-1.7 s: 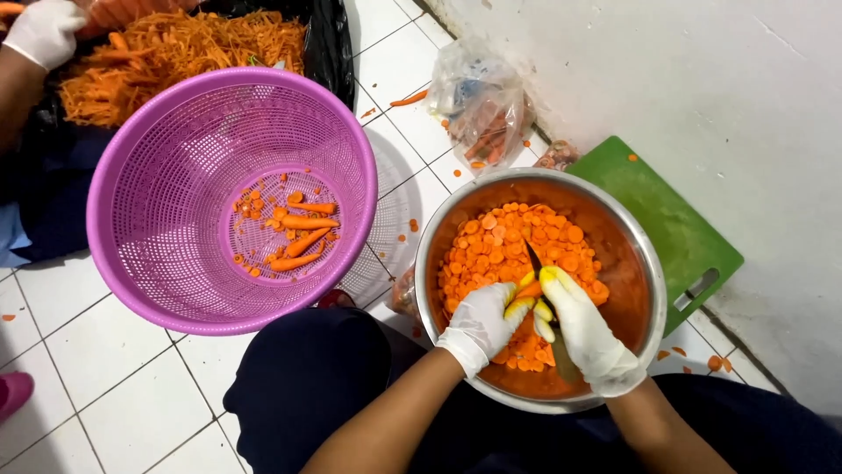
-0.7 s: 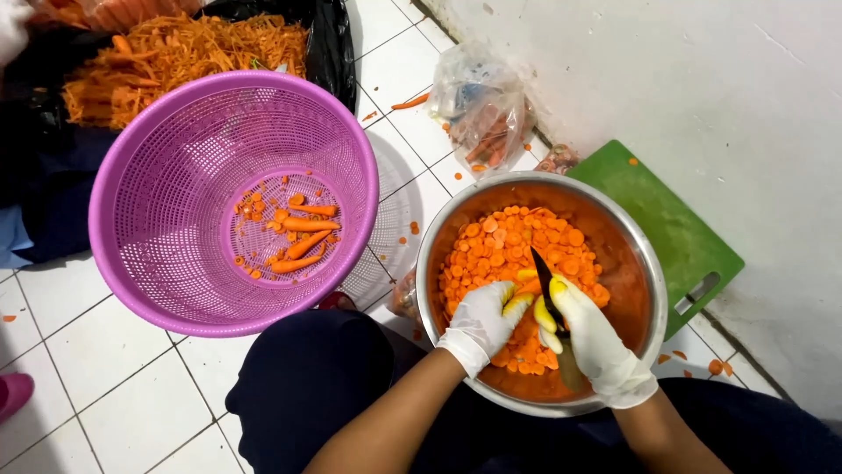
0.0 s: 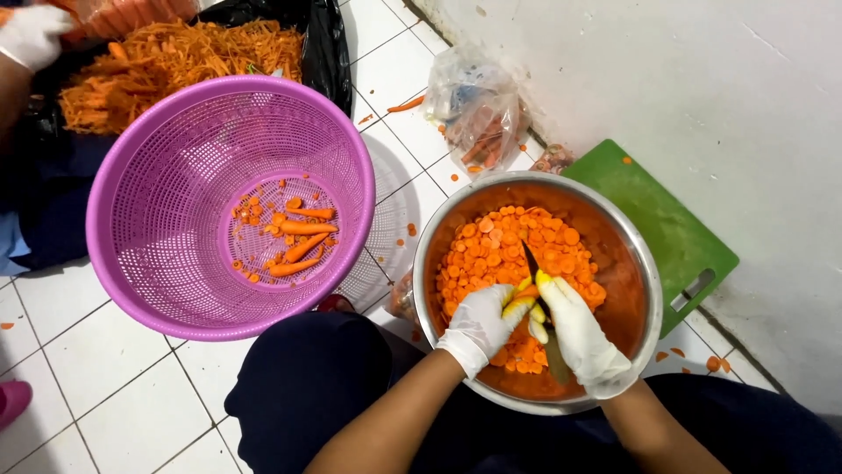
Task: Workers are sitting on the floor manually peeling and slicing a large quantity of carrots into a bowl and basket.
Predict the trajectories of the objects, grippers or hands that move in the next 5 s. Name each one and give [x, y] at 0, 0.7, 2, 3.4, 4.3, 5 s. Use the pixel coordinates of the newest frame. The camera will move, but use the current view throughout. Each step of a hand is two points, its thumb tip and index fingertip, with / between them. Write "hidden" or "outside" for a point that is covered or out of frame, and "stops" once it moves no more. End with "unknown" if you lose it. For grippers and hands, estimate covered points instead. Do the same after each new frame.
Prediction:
right hand: [544, 274]/[533, 294] [551, 280]/[535, 291] [545, 281]/[529, 284] [542, 278]/[528, 288] [548, 287]/[530, 275] [546, 289]/[530, 277]

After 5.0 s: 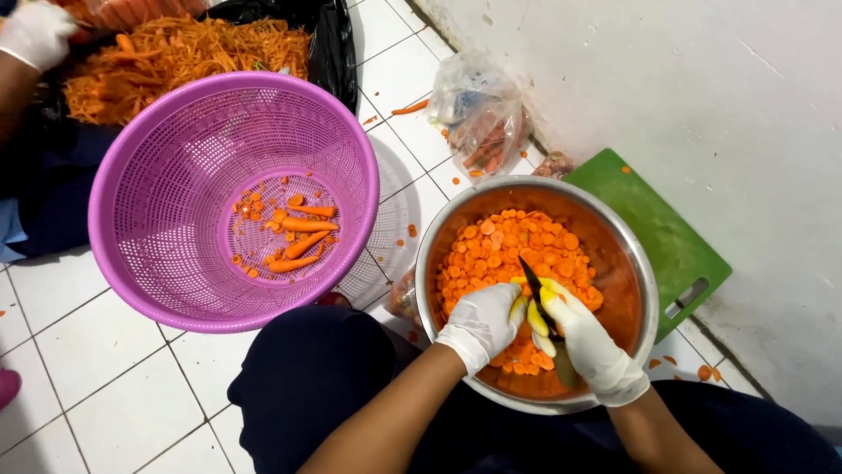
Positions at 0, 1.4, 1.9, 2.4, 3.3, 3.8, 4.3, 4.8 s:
small dark-bladed knife: [546, 313] hidden hidden [582, 290] [539, 305] [539, 306] [386, 317] [281, 283]
thick peeled carrot: [308, 225] [308, 225] [313, 245] [299, 218] [481, 272] [470, 309] [367, 298] [297, 290]
slender peeled carrot: [304, 245] [304, 245] [318, 258] [296, 249] hidden hidden hidden hidden
left hand: [524, 302]/[516, 305] [278, 264]/[285, 254] [301, 256]/[301, 249] [310, 237]/[315, 224] [465, 251]/[479, 241] [477, 340]/[470, 298] [376, 324]/[360, 291] [312, 307]/[294, 284]

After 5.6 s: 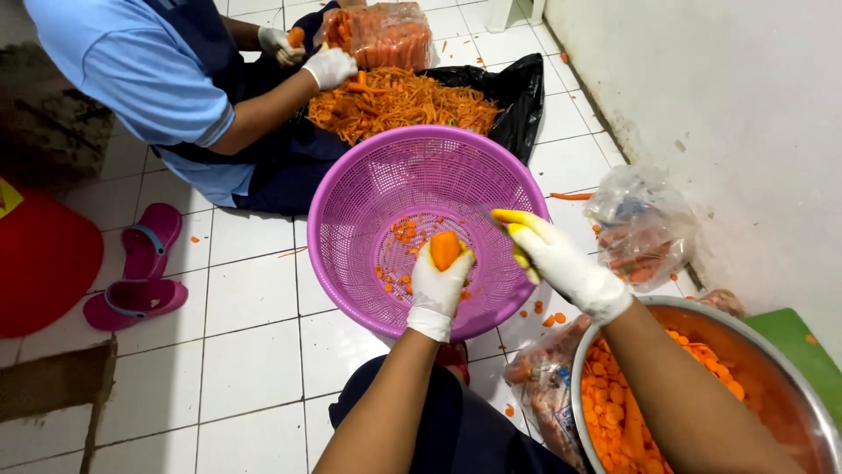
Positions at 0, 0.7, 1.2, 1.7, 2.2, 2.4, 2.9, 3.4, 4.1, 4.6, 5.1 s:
small dark-bladed knife: [507, 230] outside [726, 418] [727, 433] [781, 442] [837, 460] [837, 433] [714, 246] outside [718, 430] [715, 427]
thick peeled carrot: [445, 252] [695, 424] [698, 419] [697, 406] [702, 419] [703, 428] [706, 427] [693, 428] [695, 403] [692, 411] [682, 404]
left hand: [477, 257]/[456, 242] [689, 446]/[686, 400] [706, 438]/[681, 402] [704, 426]/[684, 392] [699, 438]/[693, 402] [681, 436]/[699, 395] [679, 429]/[692, 396] [675, 439]/[661, 414] [704, 432]/[679, 397] [699, 438]/[680, 413] [695, 430]/[668, 404]
right hand: [520, 227]/[504, 213] [764, 454]/[739, 403] [729, 439]/[715, 413] [736, 456]/[718, 400] [792, 440]/[760, 401] [781, 457]/[794, 406] [775, 426]/[797, 375] [691, 265]/[698, 250] [778, 445]/[752, 412] [730, 461]/[719, 404] [731, 458]/[717, 401]

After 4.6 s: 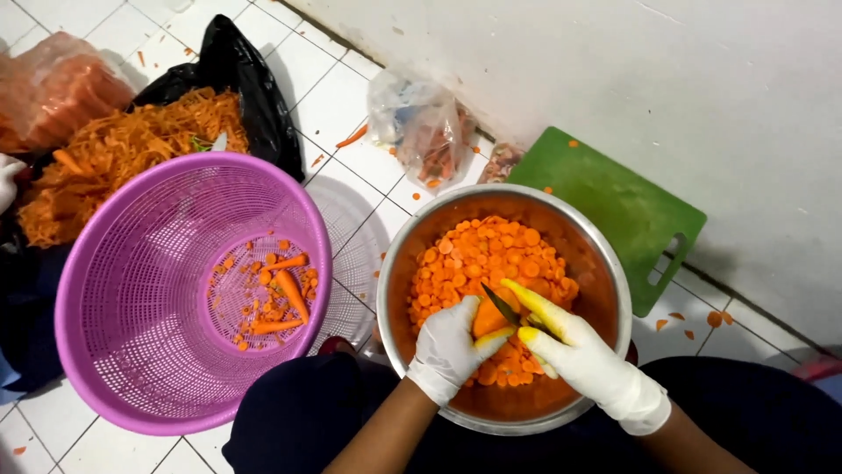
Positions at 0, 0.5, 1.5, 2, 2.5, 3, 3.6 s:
thick peeled carrot: [491, 316] [484, 312] [482, 316] [479, 311] [477, 313] [478, 320] [477, 298]
left hand: [505, 337]/[484, 323] [501, 331]/[476, 320] [499, 335]/[468, 322] [492, 336]/[461, 323] [488, 336]/[458, 323] [489, 338]/[464, 316] [493, 320]/[467, 307]
right hand: [533, 341]/[510, 291] [531, 339]/[505, 290] [525, 334]/[506, 293] [520, 323]/[497, 291] [517, 338]/[499, 291] [518, 334]/[499, 299] [528, 311]/[503, 293]

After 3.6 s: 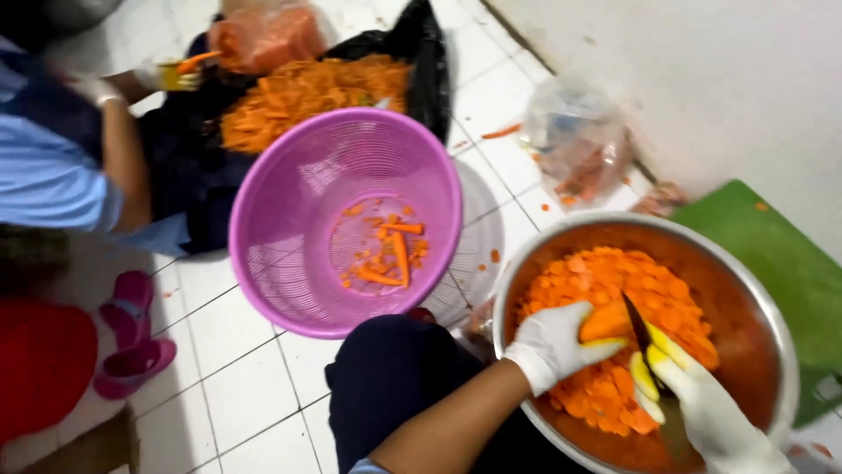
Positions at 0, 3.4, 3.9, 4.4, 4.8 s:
small dark-bladed knife: [645, 345] hidden hidden [631, 311] [617, 346]

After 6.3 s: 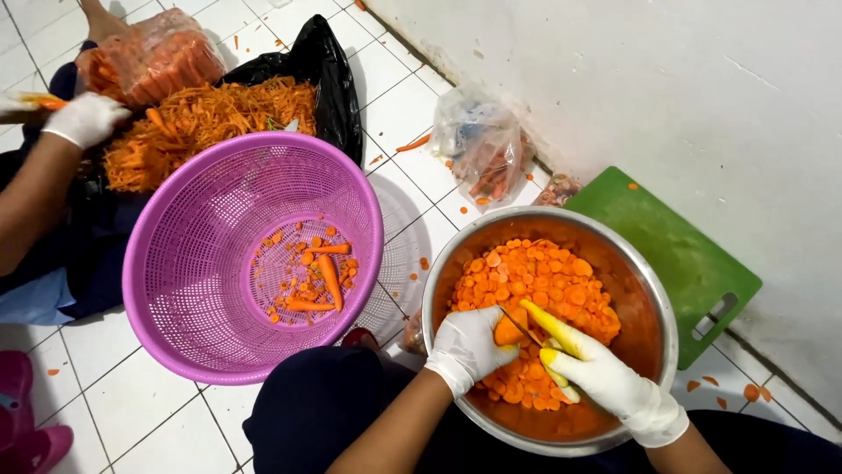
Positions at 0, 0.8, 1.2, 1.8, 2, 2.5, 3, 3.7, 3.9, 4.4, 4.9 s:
small dark-bladed knife: [534, 340] [540, 325] [528, 334] [517, 333] [518, 332] [537, 328] [541, 325] [525, 323] [543, 336] [538, 331] [531, 326]
left hand: [510, 350]/[507, 328] [510, 352]/[495, 333] [503, 344]/[491, 326] [503, 358]/[494, 338] [505, 364]/[496, 342] [518, 334]/[512, 317] [521, 340]/[517, 317] [522, 342]/[520, 327] [527, 346]/[523, 321] [524, 337]/[520, 317] [525, 329]/[530, 307]
right hand: [550, 356]/[532, 313] [543, 332]/[523, 313] [540, 349]/[524, 310] [531, 351]/[518, 323] [533, 349]/[520, 323] [547, 345]/[533, 300] [547, 334]/[527, 297] [537, 338]/[521, 302] [542, 325]/[527, 303] [547, 345]/[530, 299] [547, 351]/[529, 300]

